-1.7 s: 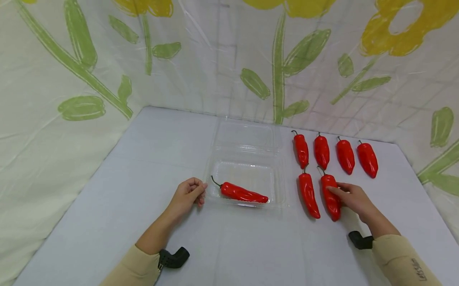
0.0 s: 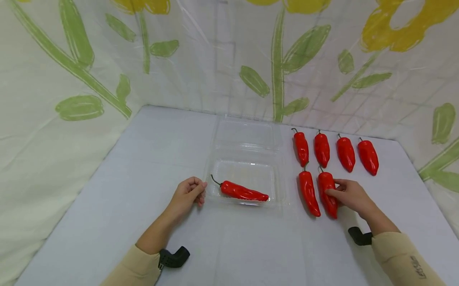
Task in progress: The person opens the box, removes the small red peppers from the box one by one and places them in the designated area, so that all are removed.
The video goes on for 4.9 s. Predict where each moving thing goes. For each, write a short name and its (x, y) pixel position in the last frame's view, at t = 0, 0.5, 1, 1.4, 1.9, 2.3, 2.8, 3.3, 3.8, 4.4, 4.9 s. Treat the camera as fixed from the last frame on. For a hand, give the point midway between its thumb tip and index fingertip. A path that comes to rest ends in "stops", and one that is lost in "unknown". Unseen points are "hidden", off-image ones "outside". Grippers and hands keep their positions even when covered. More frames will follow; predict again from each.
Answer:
right hand: (326, 188) (328, 187) (332, 181) (331, 176) (320, 170) (312, 166) (302, 165) (277, 162) (258, 163) (240, 168) (231, 177)

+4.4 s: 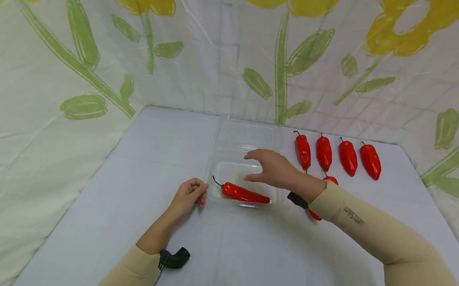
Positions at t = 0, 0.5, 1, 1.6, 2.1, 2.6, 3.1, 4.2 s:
small red pepper: (245, 194) (245, 194) (245, 194) (244, 195) (244, 194) (243, 187) (244, 183) (256, 168)
right hand: (242, 169) (232, 178) (230, 187) (230, 194) (231, 196) (231, 190) (230, 183) (246, 166)

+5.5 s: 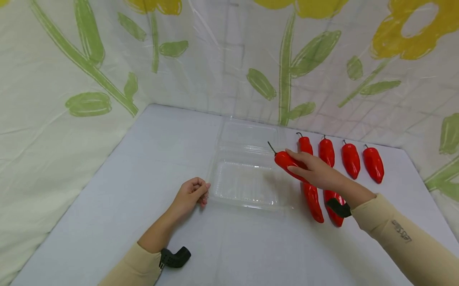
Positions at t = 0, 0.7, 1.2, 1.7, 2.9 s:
small red pepper: (292, 166) (313, 167) (331, 173) (350, 179) (374, 204)
right hand: (285, 162) (306, 161) (325, 165) (343, 169) (371, 191)

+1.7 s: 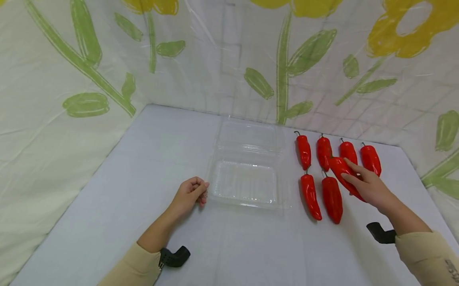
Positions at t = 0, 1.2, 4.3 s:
small red pepper: (347, 177) (371, 201) hidden
right hand: (341, 167) (368, 189) unknown

